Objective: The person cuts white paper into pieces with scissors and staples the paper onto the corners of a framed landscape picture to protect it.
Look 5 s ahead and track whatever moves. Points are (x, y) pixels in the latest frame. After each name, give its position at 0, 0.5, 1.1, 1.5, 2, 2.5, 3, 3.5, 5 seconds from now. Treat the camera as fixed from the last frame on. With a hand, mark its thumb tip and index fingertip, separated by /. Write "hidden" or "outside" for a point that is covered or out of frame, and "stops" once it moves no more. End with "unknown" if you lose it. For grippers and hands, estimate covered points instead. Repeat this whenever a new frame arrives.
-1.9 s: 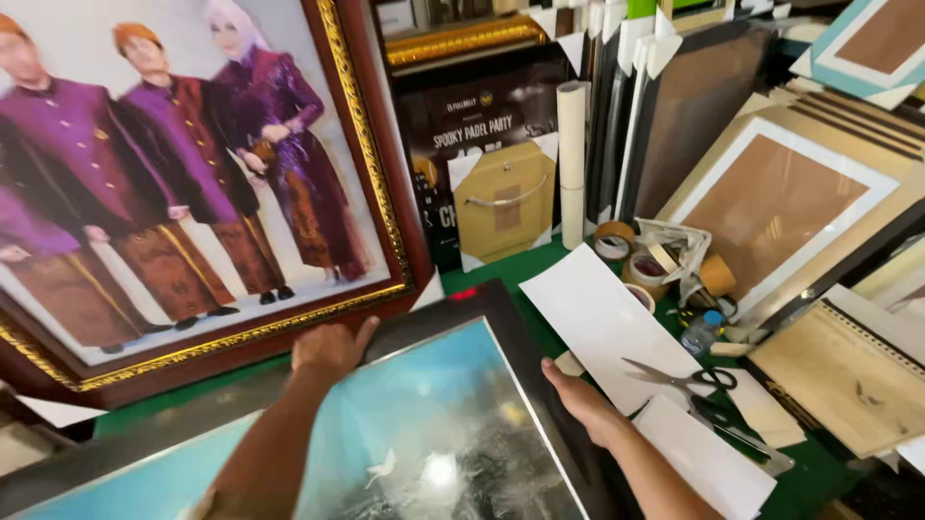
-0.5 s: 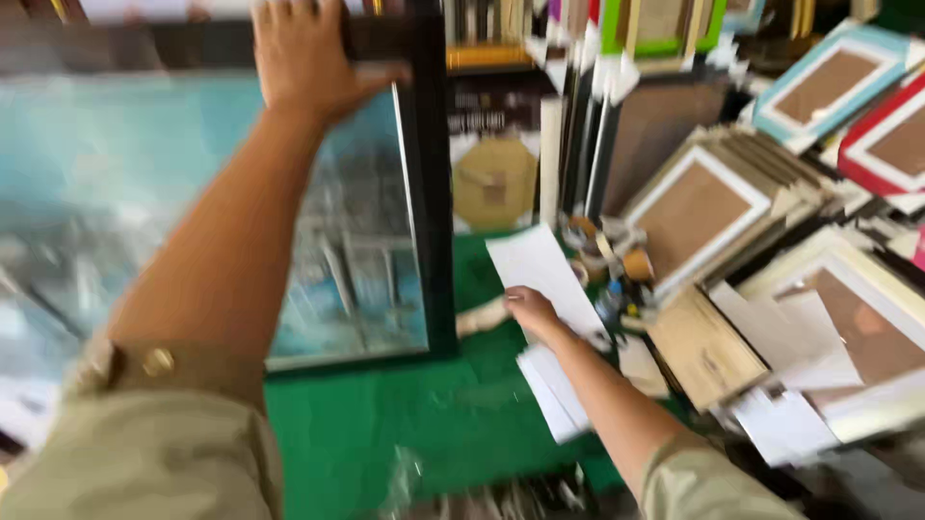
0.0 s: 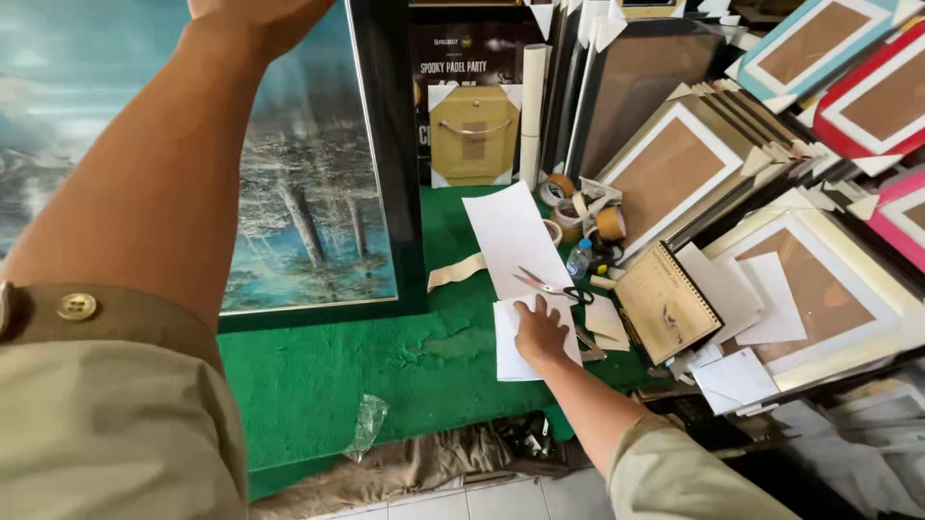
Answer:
black-framed landscape picture: hidden hidden outside outside (11, 177) (6, 197) outside (38, 170) hidden
small white paper piece: (535, 338) (552, 340) outside outside outside outside outside outside hidden
small white paper piece: hidden (508, 342) (508, 342) (508, 342) (508, 342) (508, 342) (508, 342) (508, 342) (523, 326)
right hand: (526, 342)/(514, 309) (563, 310)/(559, 270) (389, 46)/outside (451, 65)/(525, 32) (457, 73)/(484, 51) (407, 59)/(471, 2) outside outside (532, 349)/(544, 330)

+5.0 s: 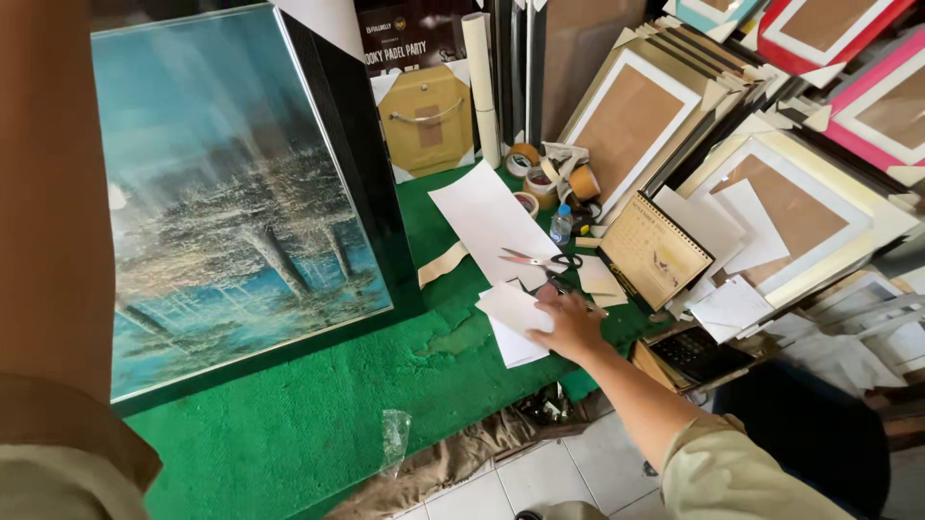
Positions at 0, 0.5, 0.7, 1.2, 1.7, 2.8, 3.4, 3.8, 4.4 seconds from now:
black-framed landscape picture: hidden hidden hidden (141, 259) (123, 382) outside outside outside (158, 435)
small white paper piece: hidden hidden hidden outside (351, 93) outside outside outside (392, 125)
small white paper piece: (516, 311) (516, 321) (524, 335) stops
metal staple gun: (556, 293) (556, 293) (552, 302) (589, 317) (526, 192) (573, 453) (565, 498) (425, 333) (455, 89)
right hand: (530, 332)/(537, 309) (542, 313)/(547, 305) (536, 343)/(562, 306) (575, 328)/(579, 326) (534, 154)/(485, 186) (534, 490)/(554, 423) (521, 518)/(531, 449) (471, 342)/(405, 311) (443, 77)/(389, 88)

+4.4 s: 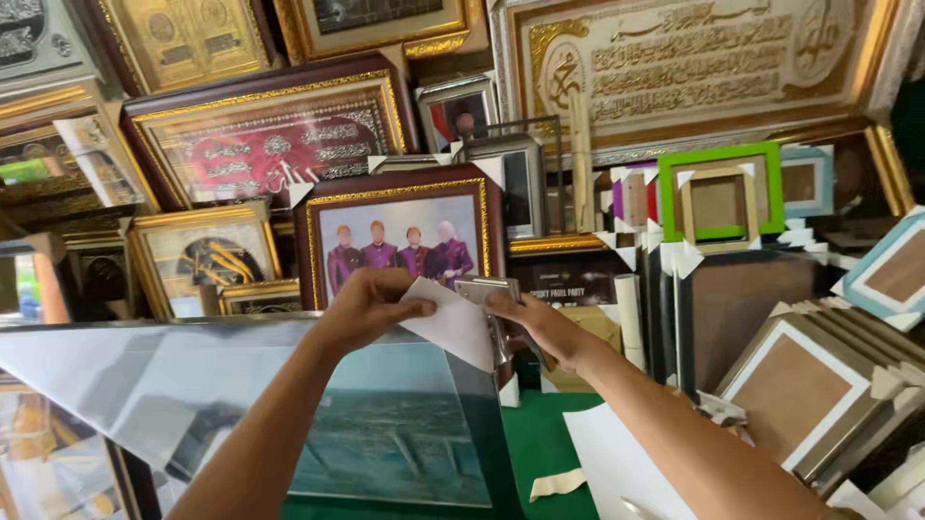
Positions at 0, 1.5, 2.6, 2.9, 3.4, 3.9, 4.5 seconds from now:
black-framed landscape picture: (303, 419) (285, 420) outside outside outside outside (262, 442)
small white paper piece: (452, 321) (454, 362) outside outside outside outside (473, 378)
metal staple gun: (496, 311) (486, 334) outside outside outside outside (459, 321)
left hand: (445, 325)/(439, 316) (432, 325)/(428, 344) outside outside outside outside (455, 356)/(434, 349)
right hand: (483, 304)/(478, 305) (489, 338)/(490, 334) outside outside outside outside (454, 387)/(453, 322)

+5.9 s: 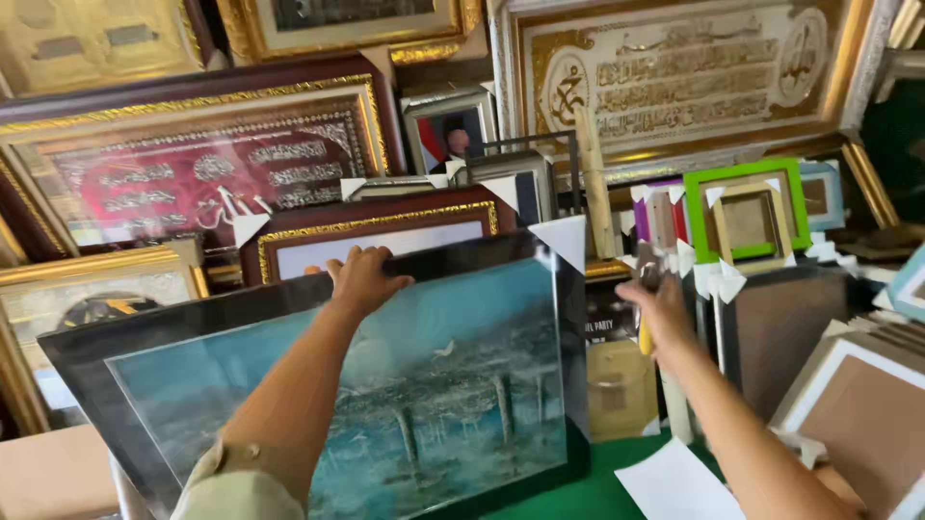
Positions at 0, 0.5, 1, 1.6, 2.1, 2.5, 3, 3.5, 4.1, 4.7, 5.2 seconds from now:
black-framed landscape picture: (369, 390) (356, 390) (397, 425) (397, 425) (397, 425) (397, 425) (439, 430) (445, 410) (401, 437) (373, 487) (338, 473)
small white paper piece: (565, 238) (530, 239) (550, 288) (550, 288) (550, 288) (550, 288) (536, 292) (535, 282) hidden hidden (543, 296)
small white paper piece: outside outside outside outside outside (445, 465) (269, 383) (258, 325) (82, 364) outside outside
metal staple gun: (646, 289) (552, 484) outside outside outside outside stops
left hand: (422, 291)/(402, 265) (430, 299)/(403, 249) (609, 519)/(592, 500) outside outside (447, 506)/(458, 460) (254, 428)/(246, 397) (254, 359)/(274, 381) (129, 451)/(186, 446) (107, 401)/(107, 410) (138, 389)/(146, 396)
right hand: (612, 296)/(631, 285) (551, 471)/(554, 478) (596, 512)/outside outside outside (474, 420)/(475, 420) (314, 371)/(327, 362) (305, 321)/(317, 312) (162, 341)/(202, 321) (105, 383)/(92, 342) (121, 387)/(107, 353)

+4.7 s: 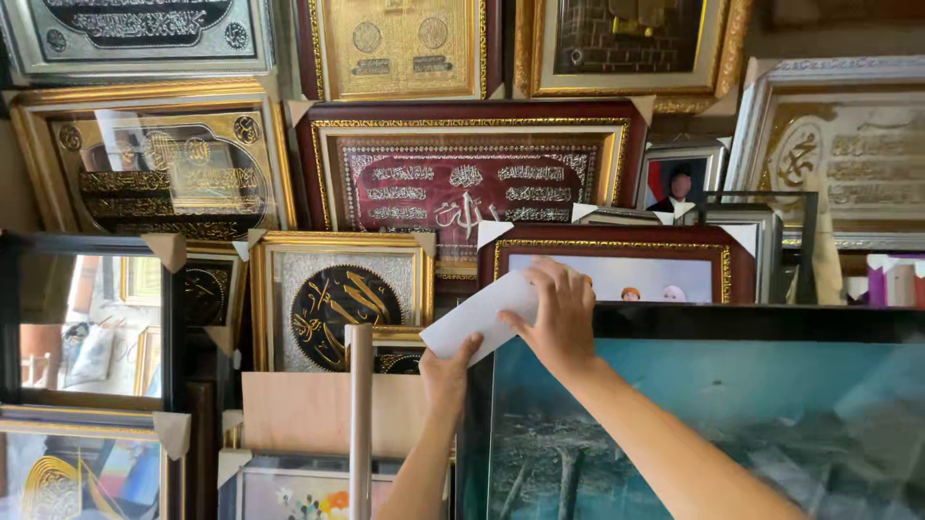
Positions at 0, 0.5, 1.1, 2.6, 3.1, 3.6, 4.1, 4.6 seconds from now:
black-framed landscape picture: (715, 462) (675, 443) (647, 436) hidden hidden hidden (695, 480) outside
small white paper piece: hidden outside (902, 299) hidden hidden hidden hidden hidden
small white paper piece: (480, 319) (445, 316) (447, 302) hidden hidden hidden (497, 358) outside
metal staple gun: outside outside outside outside outside outside (736, 270) (555, 450)
left hand: (488, 333)/(466, 342) (494, 330)/(474, 341) (489, 317)/(480, 314) unknown
right hand: (498, 317)/(521, 279) (489, 325)/(486, 294) (509, 328)/(510, 292) outside outside outside (777, 290)/(733, 274) (547, 438)/(539, 438)

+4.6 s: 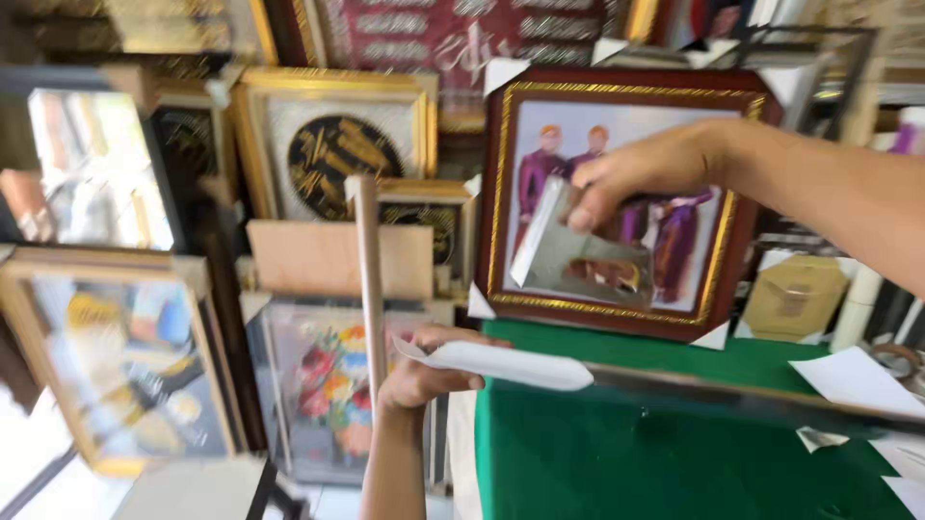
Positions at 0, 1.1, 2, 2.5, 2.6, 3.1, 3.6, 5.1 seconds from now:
black-framed landscape picture: (708, 397) outside (754, 371) (739, 335) (733, 334) (728, 335) (738, 386) outside
small white paper piece: (499, 364) outside (525, 252) (507, 205) (511, 206) (509, 217) (501, 282) outside
metal staple gun: (585, 253) (541, 441) (517, 172) (492, 135) (492, 129) (457, 159) (456, 222) outside
left hand: (490, 396)/(495, 355) outside/(480, 502) (534, 277)/(499, 252) (460, 206)/(481, 201) (470, 193)/(491, 194) (488, 184)/(497, 193) (417, 275)/(437, 261) outside
right hand: (574, 248)/(563, 253) (547, 483)/(555, 470) (493, 232)/(524, 189) (479, 194)/(496, 164) (475, 188)/(490, 154) (463, 210)/(462, 182) (458, 283)/(462, 267) (377, 516)/outside

